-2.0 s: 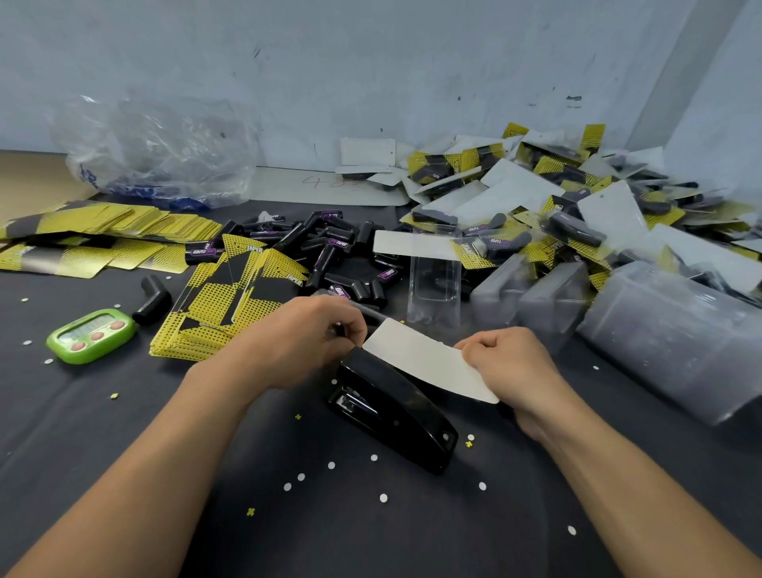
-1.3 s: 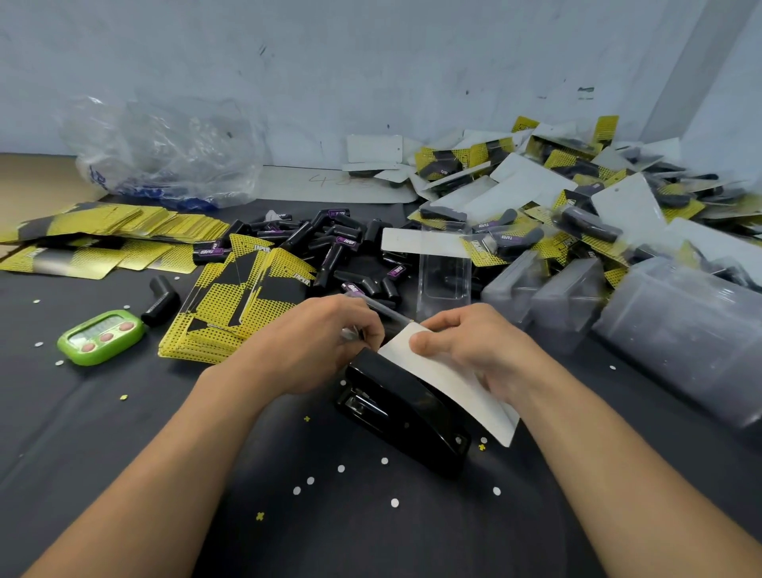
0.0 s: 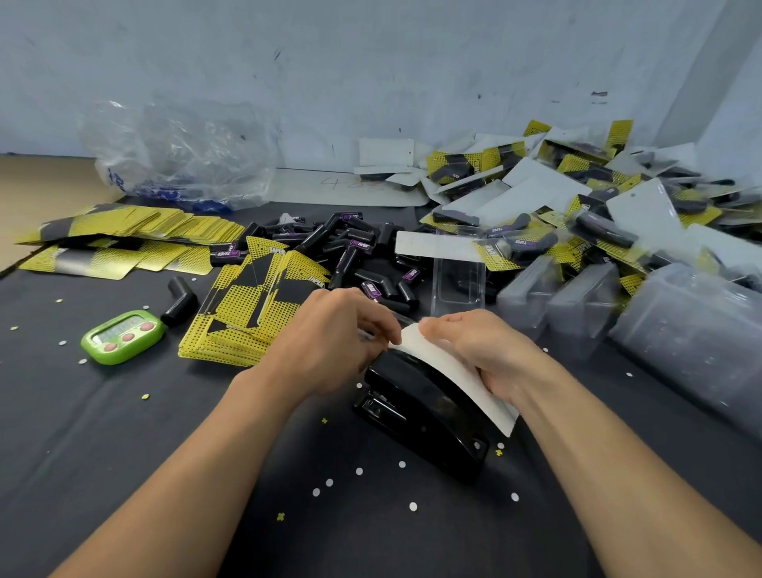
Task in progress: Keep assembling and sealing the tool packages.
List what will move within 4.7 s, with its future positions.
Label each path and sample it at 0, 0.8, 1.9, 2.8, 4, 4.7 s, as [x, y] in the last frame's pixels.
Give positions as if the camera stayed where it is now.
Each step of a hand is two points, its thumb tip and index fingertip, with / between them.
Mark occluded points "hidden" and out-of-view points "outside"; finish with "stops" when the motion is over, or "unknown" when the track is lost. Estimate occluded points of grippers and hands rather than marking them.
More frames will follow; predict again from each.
yellow backing card with white back: [458, 372] [463, 355] [437, 357] [429, 329] [401, 301] [378, 301]
clear plastic blister shell: [396, 322] [400, 306] [386, 292] [367, 283] [401, 301] [378, 289]
black angled tool with purple label: hidden hidden [383, 292] [360, 281] hidden [380, 286]
left hand: [377, 342]/[400, 343] [385, 330]/[403, 333] [371, 295]/[375, 251] [383, 307]/[370, 270] [341, 283]/[353, 274] [350, 257]/[391, 297]
right hand: [412, 326]/[416, 338] [424, 330]/[415, 335] [409, 309]/[438, 329] [444, 324]/[443, 326] [439, 320]/[433, 312] [420, 308]/[411, 296]

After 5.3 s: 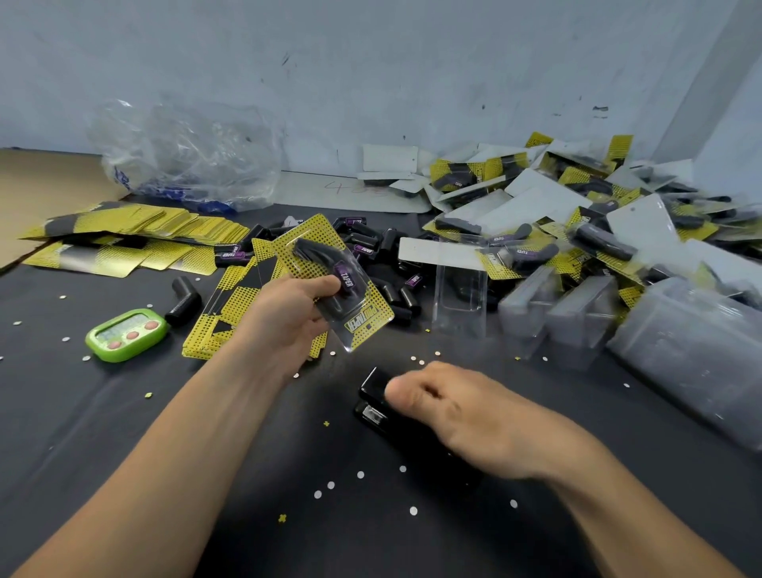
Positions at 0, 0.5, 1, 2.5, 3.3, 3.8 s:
black stapler: [411, 427] [410, 395] [432, 373] [438, 382] [432, 417] [432, 417]
yellow backing card with white back: [333, 282] [327, 272] [366, 261] [381, 272] [406, 282] hidden
clear plastic blister shell: [336, 284] [330, 274] [366, 264] [380, 275] [406, 284] hidden
black angled tool with purple label: [333, 267] [331, 260] [363, 256] [376, 267] [399, 268] hidden
left hand: [338, 286]/[328, 280] [334, 277]/[335, 271] [359, 275]/[376, 259] [375, 283]/[390, 267] [381, 263]/[401, 265] [332, 291]/[343, 281]
right hand: [382, 377]/[406, 421] [365, 420]/[376, 374] [399, 397]/[408, 326] [393, 365]/[398, 331] [422, 321]/[419, 334] [491, 301]/[482, 291]

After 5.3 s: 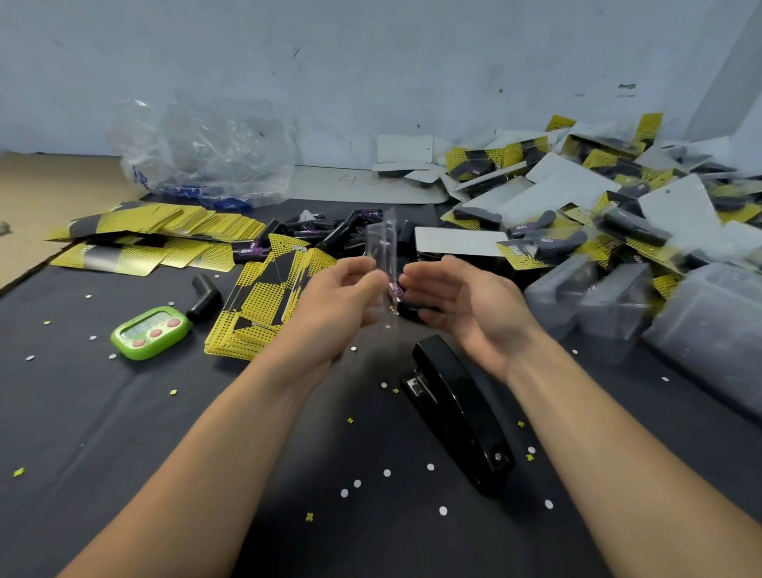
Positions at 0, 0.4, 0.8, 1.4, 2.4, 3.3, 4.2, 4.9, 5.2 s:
clear plastic blister shell: [383, 265] [370, 271] [376, 269] [396, 311] [416, 309] [400, 335] [396, 347] [396, 335] [397, 336]
black angled tool with purple label: [407, 305] [415, 309] [426, 265] [415, 281] [416, 288] [410, 328] hidden [410, 328] [410, 328]
yellow backing card with white back: [298, 286] [298, 286] [298, 286] [298, 286] [298, 286] [303, 261] [426, 278] [278, 372] [281, 373]
left hand: [383, 275]/[383, 265] [364, 263]/[380, 278] [361, 270]/[378, 256] [413, 307]/[431, 285] [397, 299]/[397, 282] [293, 277]/[281, 249] [387, 280]/[390, 248] [233, 344]/[262, 352] [238, 345]/[264, 353]
right hand: [434, 265]/[404, 272] [420, 328]/[410, 300] [462, 263]/[450, 256] [420, 289]/[418, 262] [430, 283]/[435, 293] [454, 285]/[464, 282] [447, 264]/[453, 276] [446, 306]/[438, 302] [452, 309]/[438, 298]

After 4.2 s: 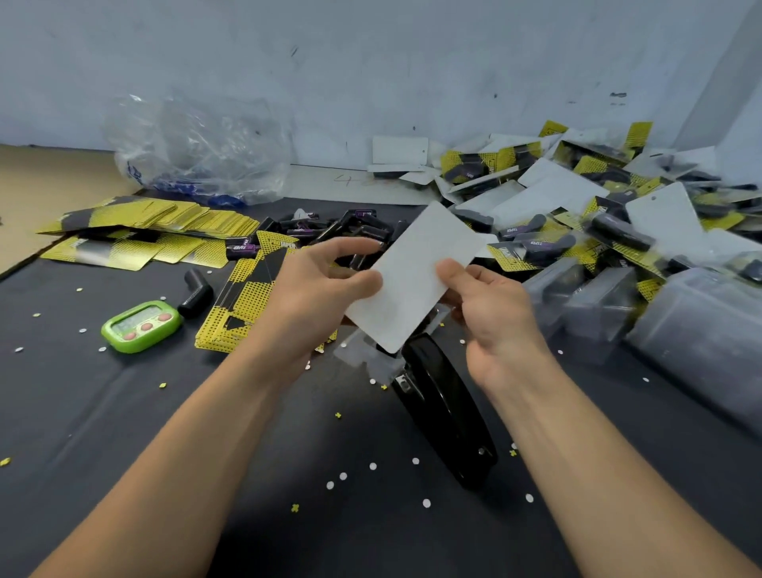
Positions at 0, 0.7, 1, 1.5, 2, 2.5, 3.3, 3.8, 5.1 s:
clear plastic blister shell: [383, 343] [388, 333] [390, 333] [384, 327] [380, 328] [380, 326] [408, 296] [387, 289] [364, 329]
black angled tool with purple label: hidden [400, 327] [400, 326] [387, 326] [384, 326] [383, 324] [423, 294] hidden hidden
yellow backing card with white back: [414, 277] [269, 366] [272, 367] [281, 361] [262, 350] [294, 350] [362, 316] [371, 319] [363, 341]
left hand: [377, 278]/[381, 247] [224, 339]/[253, 347] [228, 340]/[254, 348] [225, 341]/[254, 354] [214, 315]/[249, 324] [243, 309]/[275, 322] [318, 295]/[332, 267] [362, 301]/[349, 299] [342, 276]/[348, 272]
right hand: [436, 264]/[441, 275] [435, 306]/[428, 301] [441, 308]/[428, 297] [427, 323]/[421, 321] [422, 321]/[410, 316] [421, 321]/[408, 316] [412, 319]/[416, 299] [402, 305]/[395, 276] [379, 300]/[386, 308]

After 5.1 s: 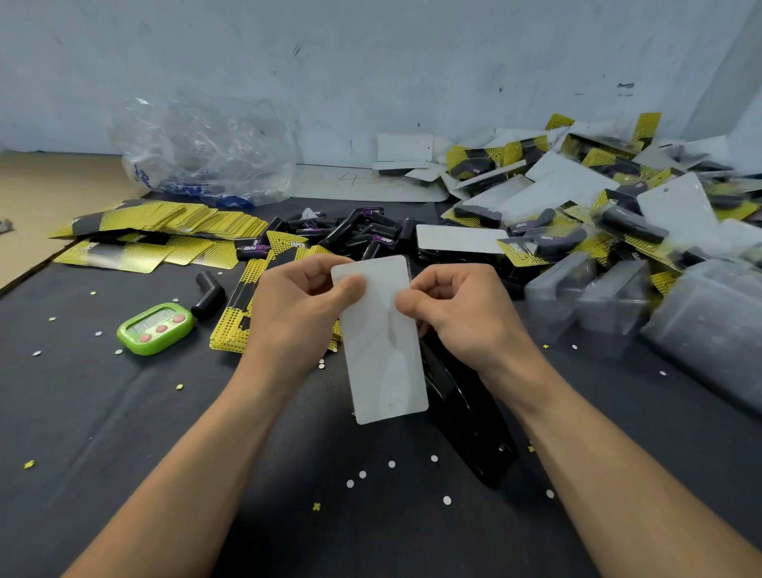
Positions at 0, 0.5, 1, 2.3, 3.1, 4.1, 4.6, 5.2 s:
black stapler: [467, 411] [467, 411] [467, 411] [458, 413] [468, 427] [450, 411] stops
clear plastic blister shell: [379, 328] [408, 269] [378, 292] [376, 308] [374, 312] [384, 304] [379, 303] [377, 300]
black angled tool with purple label: hidden hidden [376, 288] [369, 299] [365, 302] [372, 295] stops
yellow backing card with white back: [380, 340] [409, 269] [369, 290] [368, 304] [379, 312] [381, 295] stops
left hand: [356, 274]/[362, 271] [361, 267]/[316, 218] [343, 279]/[358, 282] [370, 302]/[366, 302] [362, 303]/[377, 305] [377, 307]/[353, 308] [378, 302]/[356, 301] [372, 298]/[358, 297]
right hand: [393, 298]/[401, 306] [416, 268]/[432, 302] [399, 286]/[394, 262] [424, 330]/[478, 394] [407, 419]/[420, 363] [400, 399]/[413, 353] [399, 395]/[412, 356] [394, 384]/[408, 349]

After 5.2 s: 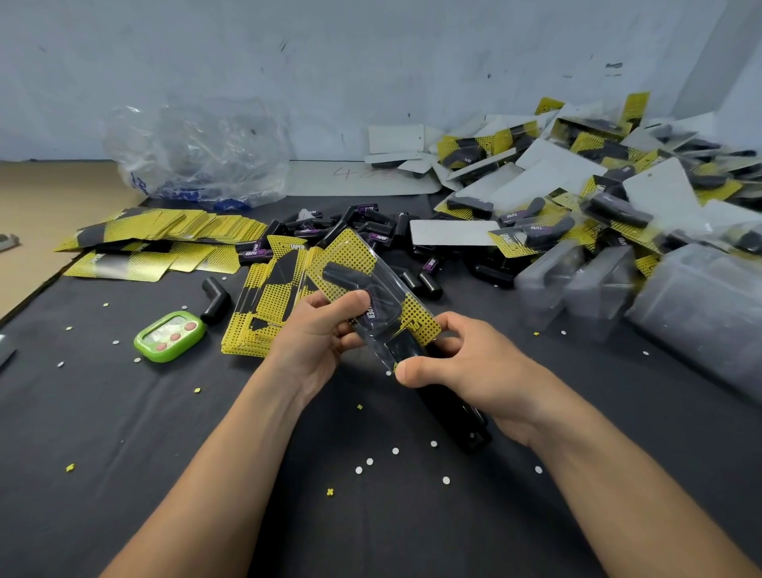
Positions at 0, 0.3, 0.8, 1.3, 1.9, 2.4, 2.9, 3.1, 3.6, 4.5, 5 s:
black stapler: [444, 396] [441, 394] [462, 388] [474, 387] stops
yellow backing card with white back: [374, 298] [369, 297] [359, 300] [383, 307] [605, 215] stops
yellow backing card with white back: [310, 275] [310, 275] [310, 275] [310, 275] [310, 275] [321, 282] [309, 266] [294, 247] [358, 260] [384, 314] [385, 313]
black angled tool with purple label: [492, 275] [492, 275] [492, 275] [492, 275] hidden hidden hidden [480, 268] [446, 298] [465, 319] [465, 319]
left hand: [371, 299]/[357, 296] [368, 299]/[356, 298] [364, 287]/[352, 288] [378, 301]/[380, 295] [369, 286]/[378, 286] [348, 311]/[316, 270] [309, 308]/[283, 258] [296, 289]/[263, 261] [326, 273]/[328, 293] [356, 296]/[355, 299] [354, 296]/[358, 302]
right hand: [394, 379]/[406, 344] [391, 373]/[404, 344] [420, 379]/[421, 365] [402, 350]/[397, 347] [473, 261]/[466, 269] [453, 296]/[429, 269] [469, 281]/[457, 256] [482, 290]/[494, 268] [454, 309]/[444, 299] [498, 303]/[510, 276] [552, 294]/[548, 267]

